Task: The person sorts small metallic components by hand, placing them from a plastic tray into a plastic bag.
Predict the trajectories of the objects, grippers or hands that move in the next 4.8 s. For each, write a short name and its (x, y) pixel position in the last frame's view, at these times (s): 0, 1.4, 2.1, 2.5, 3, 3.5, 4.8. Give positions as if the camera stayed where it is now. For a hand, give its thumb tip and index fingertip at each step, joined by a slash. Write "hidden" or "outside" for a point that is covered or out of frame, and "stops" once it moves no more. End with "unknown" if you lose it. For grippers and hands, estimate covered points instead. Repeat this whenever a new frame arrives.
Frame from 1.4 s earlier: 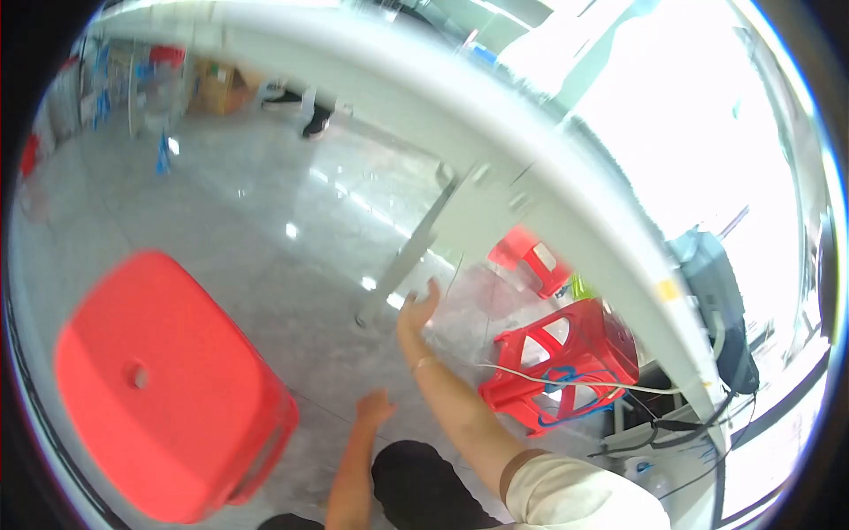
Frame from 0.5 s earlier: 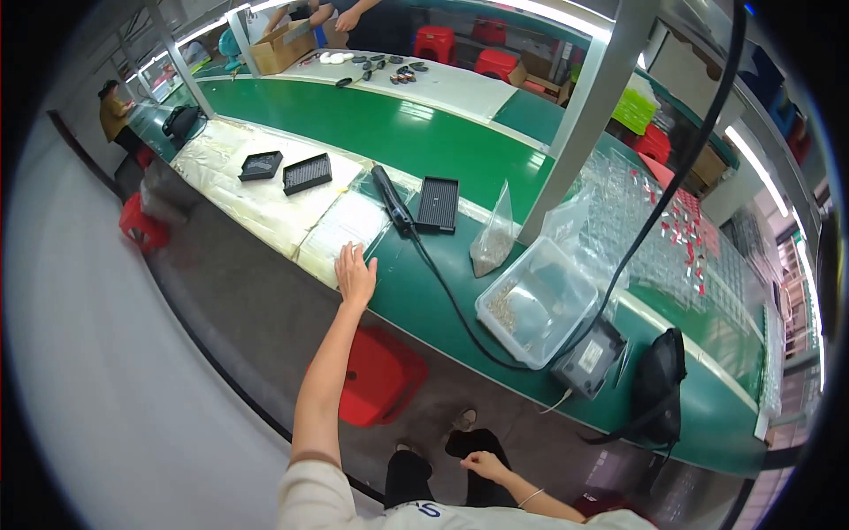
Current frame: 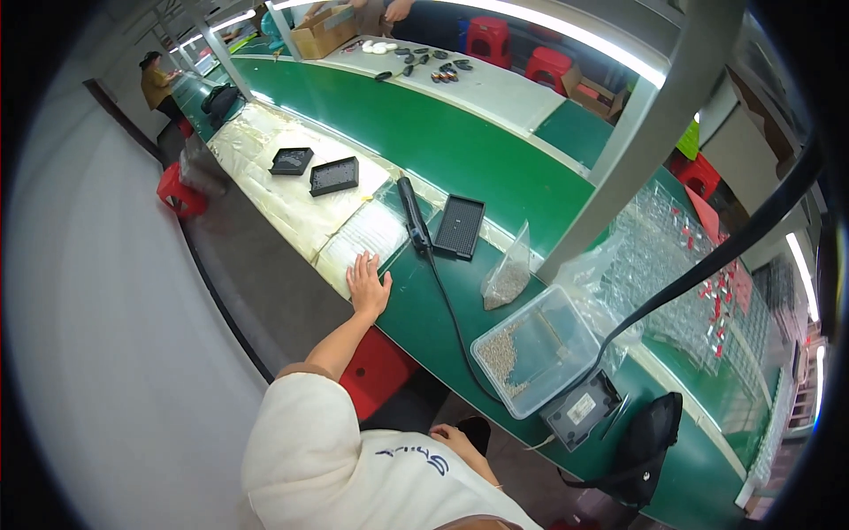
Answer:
black perforated screw tray: (292, 160) (301, 147) (491, 346) (496, 341) (502, 351) (501, 340) (425, 297)
black perforated screw tray: (334, 176) (334, 176) (334, 176) (334, 176) (334, 176) (334, 176) (356, 194)
left hand: (387, 275)/(375, 256) (290, 161)/(295, 157) (441, 335)/(448, 339) (452, 316)/(460, 320) (508, 257)/(517, 259) (492, 257)/(508, 248) (351, 211)/(365, 172)
right hand: (431, 435)/(432, 431) (352, 345)/(352, 326) (510, 401)/(503, 349) (510, 393)/(507, 341) (510, 400)/(509, 348) (505, 389)/(502, 343) (454, 321)/(431, 292)

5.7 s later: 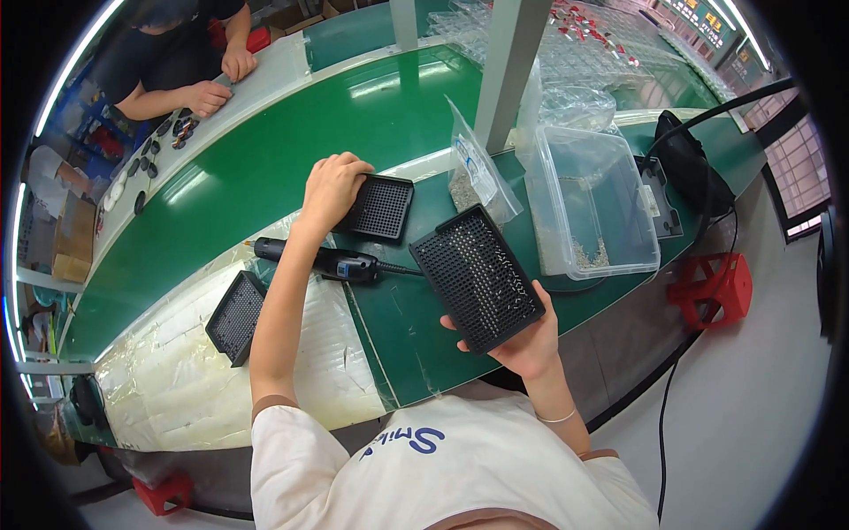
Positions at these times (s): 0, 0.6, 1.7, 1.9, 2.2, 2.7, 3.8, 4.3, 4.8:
black perforated screw tray: (478, 278) (468, 326) (429, 326) stops
clear zip bag of screws: (478, 172) (484, 190) (483, 183) (483, 183) (483, 190) (481, 189) (475, 182) (468, 186) (479, 181)
left hand: (366, 178)/(370, 171) (479, 162)/(476, 155) (413, 303)/(423, 291) (435, 273)/(434, 259) (477, 150)/(471, 166) (469, 158)/(478, 168) (417, 160)/(403, 164) (493, 187)/(498, 181) (507, 159)/(499, 167)
right hand: (537, 276)/(476, 266) (522, 314)/(467, 312) (510, 327)/(501, 291) (523, 241)/(529, 198) (486, 165)/(492, 157) (464, 172)/(487, 174) (525, 139)/(529, 156) (493, 158)/(499, 165) (516, 267)/(525, 241)

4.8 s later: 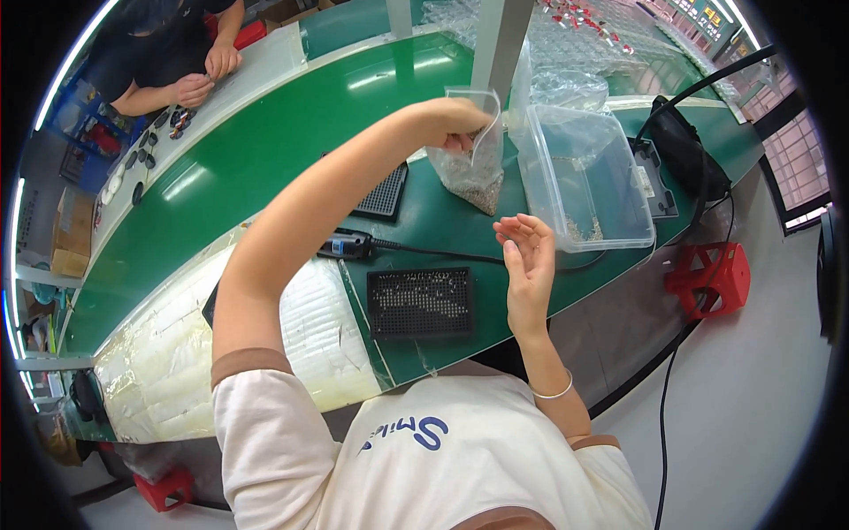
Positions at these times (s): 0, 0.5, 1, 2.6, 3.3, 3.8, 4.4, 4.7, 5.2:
black perforated screw tray: (421, 303) (421, 303) (421, 303) (421, 303) (421, 303) (421, 303) (410, 318) (418, 320) (395, 321)
left hand: (497, 136)/(490, 144) (478, 100)/(467, 109) (411, 182)/(397, 213) (448, 74)/(444, 101) (451, 120)/(451, 122) (453, 126)/(466, 113) (453, 270)/(466, 263) (449, 292)/(458, 284) (391, 276)/(394, 268)
right hand: (508, 241)/(516, 215) (476, 274)/(475, 252) (490, 277)/(487, 256) (467, 283)/(473, 257) (462, 284)/(472, 258) (459, 286)/(455, 264) (462, 264)/(462, 248) (475, 313)/(475, 302) (437, 356)/(442, 310)

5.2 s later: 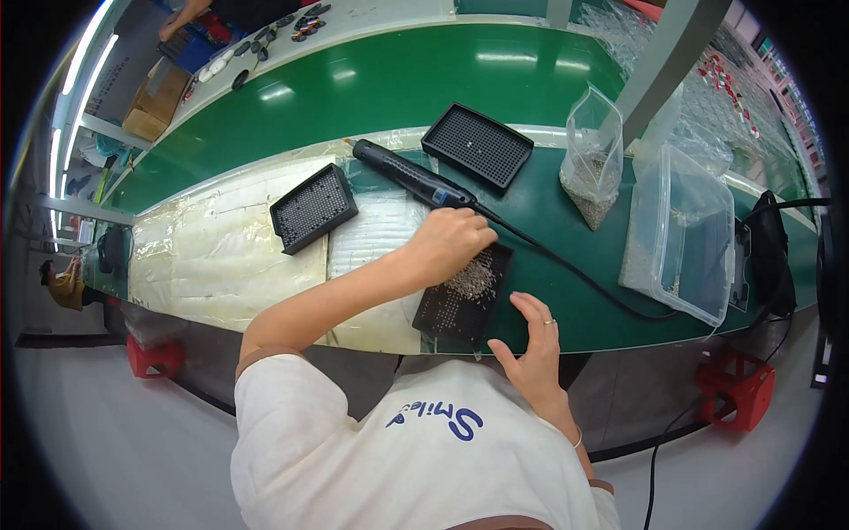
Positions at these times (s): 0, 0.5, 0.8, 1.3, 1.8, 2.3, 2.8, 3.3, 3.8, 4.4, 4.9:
black perforated screw tray: (463, 290) (481, 281) (476, 278) (480, 276) (484, 286) (607, 357) (747, 310) (721, 251) (722, 255) (736, 265) (736, 265)
gray screw shaker box: (740, 265) (740, 265) (740, 265) (740, 265) (740, 265) (740, 265) (740, 265) (740, 265) (740, 265) (740, 265) (729, 279)
left hand: (478, 246)/(483, 239) (469, 269)/(469, 235) (498, 351)/(503, 286) (499, 355)/(508, 282) (476, 342)/(489, 272) (575, 247)/(607, 200) (755, 248)/(740, 222) (722, 222)/(719, 212) (721, 225)/(720, 212) (684, 290)/(699, 294) (608, 345)/(613, 351)
right hand: (490, 340)/(515, 299) (471, 337)/(524, 279) (474, 332)/(525, 281) (482, 332)/(527, 277) (476, 338)/(521, 281) (583, 418)/(659, 380) (723, 336)/(765, 336) (714, 268)/(746, 269) (720, 281)/(732, 275) (707, 293)/(738, 312) (695, 286)/(745, 302)

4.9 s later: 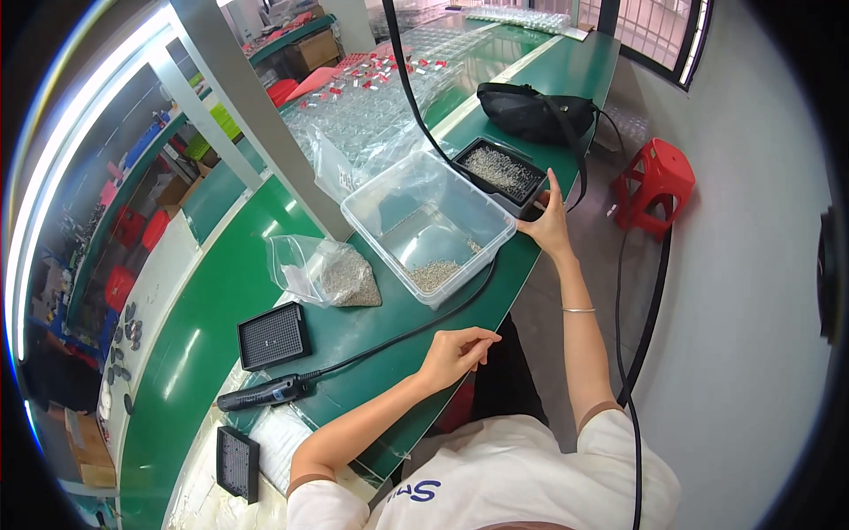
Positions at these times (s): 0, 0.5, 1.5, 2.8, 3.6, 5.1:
clear plastic bin: (427, 228) (427, 228) (427, 228) (427, 228) (427, 228) (439, 253)
left hand: (489, 345)/(499, 341) (469, 326)/(482, 312) (496, 143)/(464, 151) (470, 367)/(471, 353) (393, 318)/(387, 316) (413, 172)/(417, 148)
right hand: (507, 220)/(552, 169) (506, 222)/(546, 163) (521, 222)/(556, 165) (505, 229)/(545, 170) (498, 267)/(508, 237) (471, 321)/(481, 304)

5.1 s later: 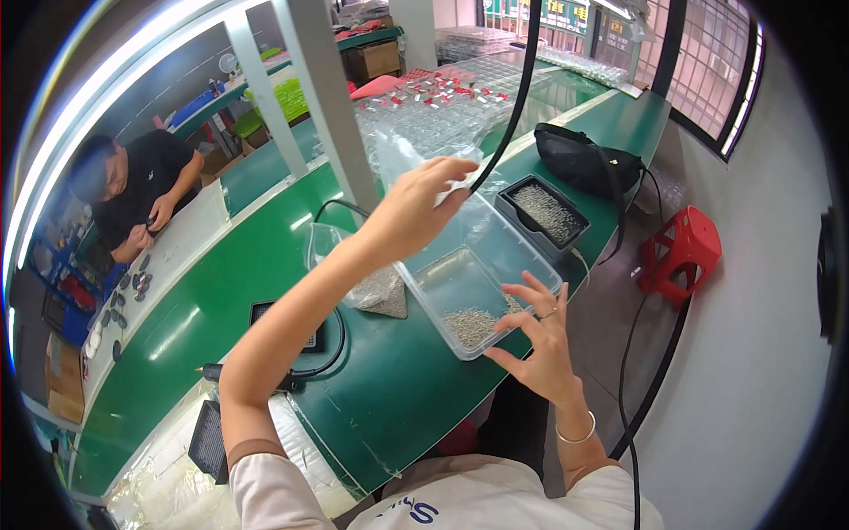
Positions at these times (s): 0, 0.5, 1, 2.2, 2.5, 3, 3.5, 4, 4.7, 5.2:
black perforated screw tray: (543, 212) (543, 212) (544, 235) (542, 227) (530, 222) (550, 227) (554, 235) (553, 242) (552, 254) (547, 238)
clear plastic bin: (475, 276) (504, 284) stops
gray screw shaker box: (541, 228) (541, 228) (541, 252) (536, 244) (530, 242) (547, 247) (553, 253) (550, 259) (546, 268) (539, 254)
left hand: (466, 191)/(474, 169) (563, 194)/(579, 171) (521, 223)/(524, 211) (534, 213)/(530, 204) (550, 240)/(532, 209) (570, 261)/(560, 217) (568, 260)/(553, 220) (569, 267)/(553, 225) (546, 199)/(516, 214) (545, 185)/(514, 200)
right hand: (490, 351)/(504, 335) (560, 268)/(604, 238) (530, 279)/(584, 234) (526, 272)/(585, 227) (521, 270)/(577, 224) (538, 278)/(596, 234) (541, 286)/(604, 245) (537, 291)/(596, 255) (544, 305)/(606, 262) (532, 286)/(593, 248)

